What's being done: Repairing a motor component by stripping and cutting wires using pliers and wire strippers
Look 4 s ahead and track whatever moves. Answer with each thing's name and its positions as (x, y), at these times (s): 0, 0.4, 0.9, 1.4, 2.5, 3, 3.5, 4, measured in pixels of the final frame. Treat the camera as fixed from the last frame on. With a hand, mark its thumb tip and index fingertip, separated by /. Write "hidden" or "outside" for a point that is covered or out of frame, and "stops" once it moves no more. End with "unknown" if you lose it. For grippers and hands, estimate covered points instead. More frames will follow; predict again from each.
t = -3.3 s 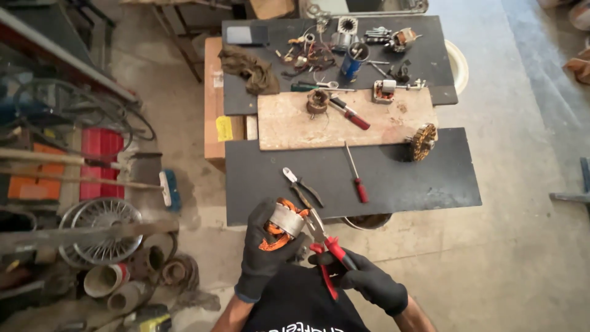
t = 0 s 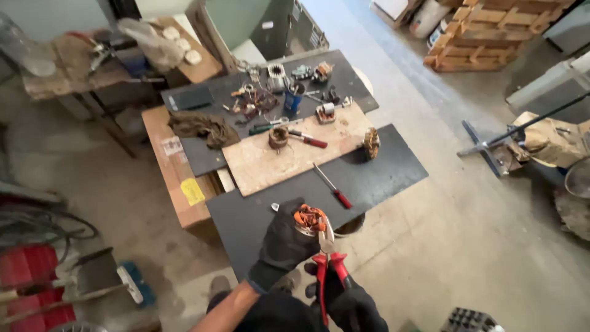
red-handled pliers: hidden (334, 267) (331, 258) (330, 249) (302, 259) (282, 267) (264, 276) (291, 269)
small motor stator with copper windings: (309, 220) (315, 229) (309, 221) (304, 218) (288, 223) (269, 229) (239, 230) (273, 232)
left hand: (323, 233)/(301, 198) (326, 249)/(308, 207) (321, 233)/(296, 201) (315, 228)/(298, 203) (300, 233)/(277, 209) (271, 238)/(261, 218) (254, 240)/(227, 220) (282, 242)/(263, 218)

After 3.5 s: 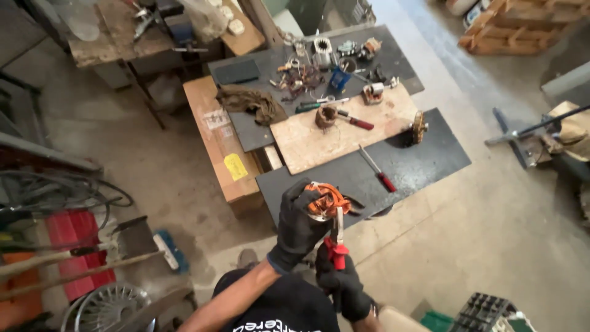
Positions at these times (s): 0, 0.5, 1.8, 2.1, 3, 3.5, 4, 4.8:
red-handled pliers: (338, 247) (359, 242) (381, 245) (371, 250) (332, 235) (326, 224) (305, 233) (297, 233)
small motor stator with copper windings: (324, 202) (350, 206) (375, 205) (367, 217) (314, 221) (311, 216) (307, 226) (305, 228)
left hand: (335, 212)/(315, 192) (357, 216)/(342, 191) (380, 218)/(367, 192) (368, 230)/(362, 202) (313, 232)/(322, 214) (307, 214)/(314, 205) (321, 202)/(309, 213) (317, 203)/(305, 212)
right hand: (324, 281)/(332, 266) (349, 271)/(348, 236) (371, 271)/(364, 250) (364, 277)/(362, 241) (332, 249)/(324, 244) (315, 232)/(316, 235) (292, 233)/(291, 230) (282, 231)/(279, 230)

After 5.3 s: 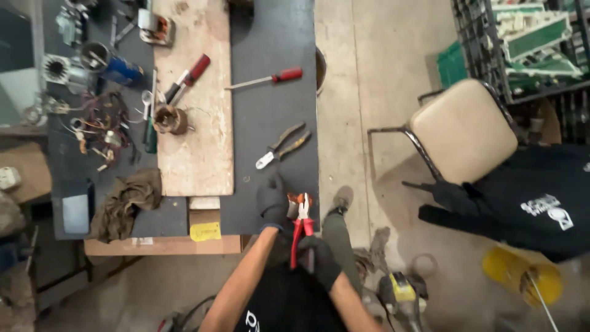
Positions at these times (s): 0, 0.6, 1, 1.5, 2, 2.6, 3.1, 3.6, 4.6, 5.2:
red-handled pliers: (303, 224) (314, 223) (316, 226) (314, 230) (310, 229) (311, 223) (310, 222) (312, 231) (313, 226) (320, 219)
small motor stator with copper windings: (295, 205) (307, 202) stops
left hand: (275, 173)/(278, 181) (288, 180)/(287, 189) (291, 193)/(286, 181) (285, 186)/(287, 198) (283, 188)/(283, 192) (288, 173)/(287, 191) (288, 187)/(284, 189) (293, 197)/(287, 184) (287, 178)/(287, 194) (288, 183)/(286, 193)
right hand: (293, 243)/(292, 241) (307, 236)/(315, 213) (315, 243)/(313, 237) (305, 248)/(301, 240) (303, 247)/(305, 227) (304, 237)/(309, 226) (307, 243)/(302, 237) (303, 252)/(300, 229) (315, 243)/(315, 233) (317, 241)/(314, 214)

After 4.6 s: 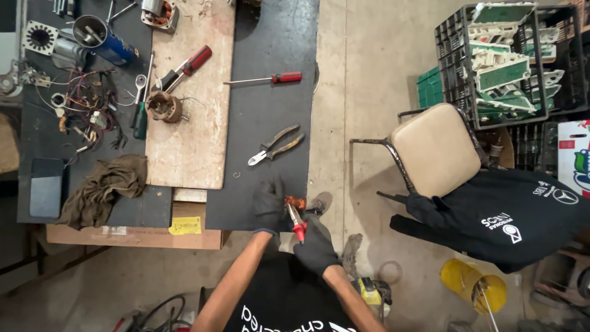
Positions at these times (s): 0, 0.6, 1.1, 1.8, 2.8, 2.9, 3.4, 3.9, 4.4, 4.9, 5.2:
red-handled pliers: (299, 227) (306, 220) (302, 223) (301, 243) (303, 198) (290, 194) stops
small motor stator with copper windings: (292, 204) (290, 203) (290, 203) (280, 215) (280, 236) (271, 226) (267, 211) (252, 226) (255, 233) (268, 233) (264, 230)
bundle of copper wire: hidden hidden hidden hidden hidden hidden (258, 207) (217, 211) (217, 237) (218, 239) (229, 255)
left hand: (279, 179)/(276, 194) (277, 183)/(274, 193) (282, 196)/(274, 192) (268, 204)/(270, 200) (301, 246)/(279, 218) (293, 241)/(285, 212) (260, 209)/(258, 204) (207, 217)/(208, 215) (209, 235)/(215, 241) (210, 241)/(217, 245) (223, 270)/(227, 257)
right hand: (302, 243)/(302, 234) (305, 241)/(302, 216) (299, 237)/(297, 230) (308, 266)/(304, 257) (300, 220)/(308, 193) (293, 212)/(294, 187) (263, 233)/(264, 195) (252, 240)/(244, 214) (258, 243)/(256, 238) (268, 250)/(268, 245) (267, 246)/(264, 239)

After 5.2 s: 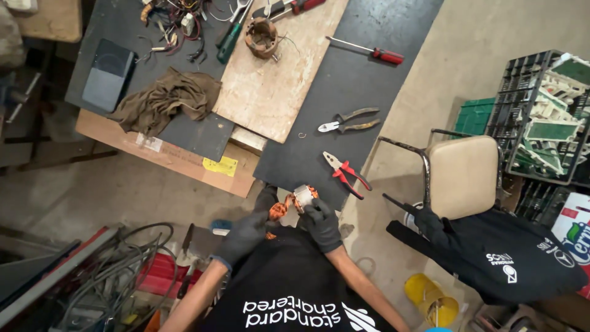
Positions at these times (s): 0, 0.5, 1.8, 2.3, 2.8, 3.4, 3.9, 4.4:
small motor stator with copper windings: (304, 197) (301, 201) (325, 226) (353, 216) (339, 191) (316, 190) (339, 228) hidden
bundle of copper wire: (277, 211) (264, 193) (262, 199) (273, 197) (232, 154) (247, 152) (279, 178) (334, 223)
left hand: (271, 224)/(274, 213) (252, 198)/(258, 195) (264, 169)/(277, 166) (239, 154)/(242, 146) (268, 147)/(264, 140) (286, 141)/(298, 157) (334, 161)/(338, 169) (382, 234)/(385, 215)
right hand: (303, 213)/(305, 206) (302, 214)/(304, 208) (315, 228)/(319, 199) (340, 230)/(348, 197) (324, 203)/(333, 171) (306, 203)/(316, 164) (355, 205)/(348, 197) (361, 234)/(349, 226)

